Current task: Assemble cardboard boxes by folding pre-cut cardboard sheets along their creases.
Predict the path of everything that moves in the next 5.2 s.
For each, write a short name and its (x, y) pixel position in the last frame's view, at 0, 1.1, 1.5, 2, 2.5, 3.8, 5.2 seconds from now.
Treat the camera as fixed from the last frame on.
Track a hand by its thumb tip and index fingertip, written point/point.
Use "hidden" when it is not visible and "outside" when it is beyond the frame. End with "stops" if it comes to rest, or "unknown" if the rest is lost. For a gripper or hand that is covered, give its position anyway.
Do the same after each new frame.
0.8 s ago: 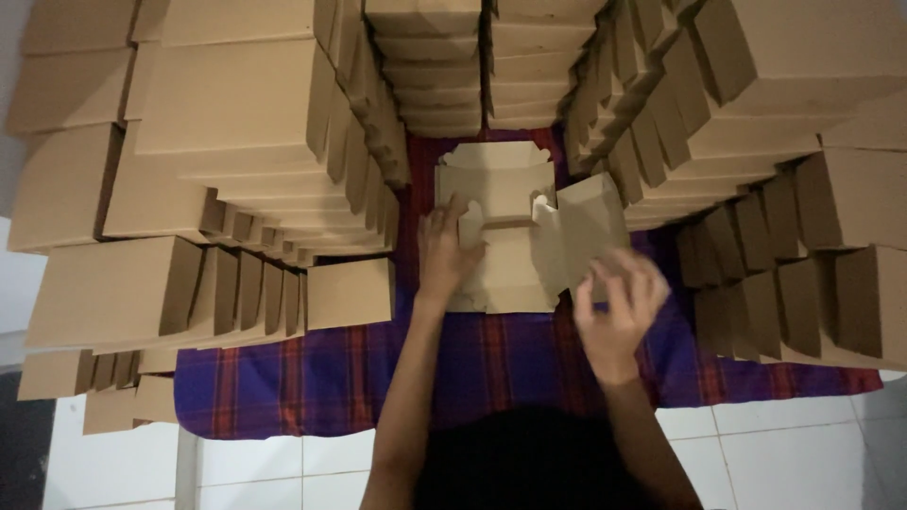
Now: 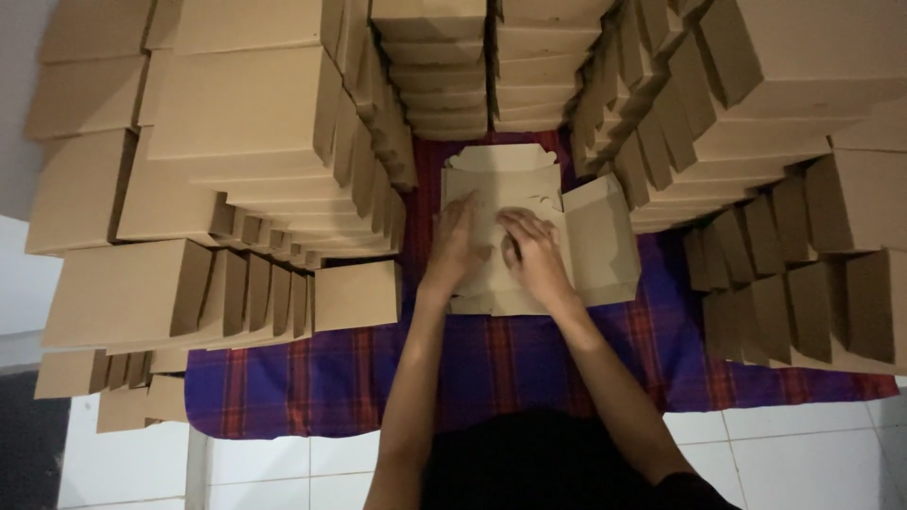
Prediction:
left hand: (490, 251)/(476, 191) (489, 260)/(479, 239) (481, 260)/(477, 241) stops
right hand: (509, 242)/(496, 218) (493, 243)/(489, 228) (470, 239)/(469, 225) (474, 237)/(472, 223) (487, 238)/(484, 224) (470, 233)/(465, 238) (472, 239)/(468, 228)

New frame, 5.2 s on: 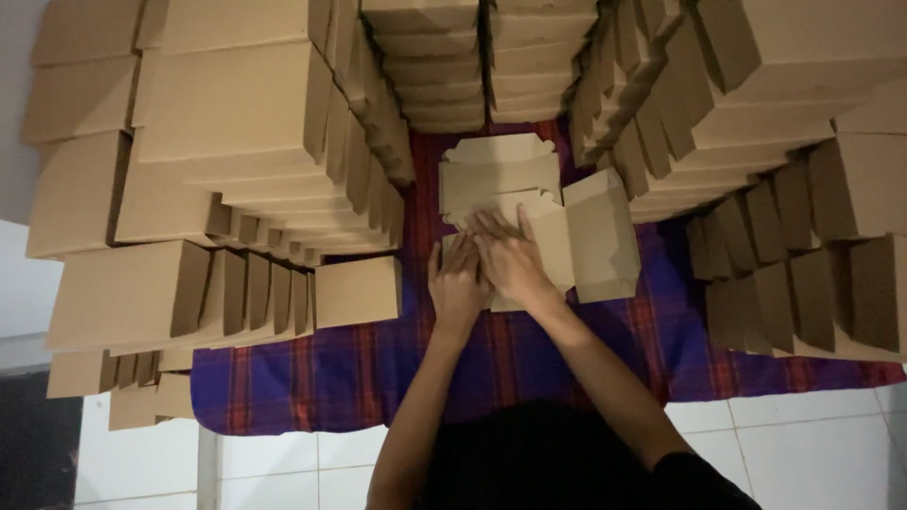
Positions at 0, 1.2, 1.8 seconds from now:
left hand: (481, 258)/(478, 240) (504, 235)/(482, 221) (497, 235)/(472, 208)
right hand: (476, 235)/(471, 224) (495, 252)/(490, 240) (494, 253)/(491, 239)

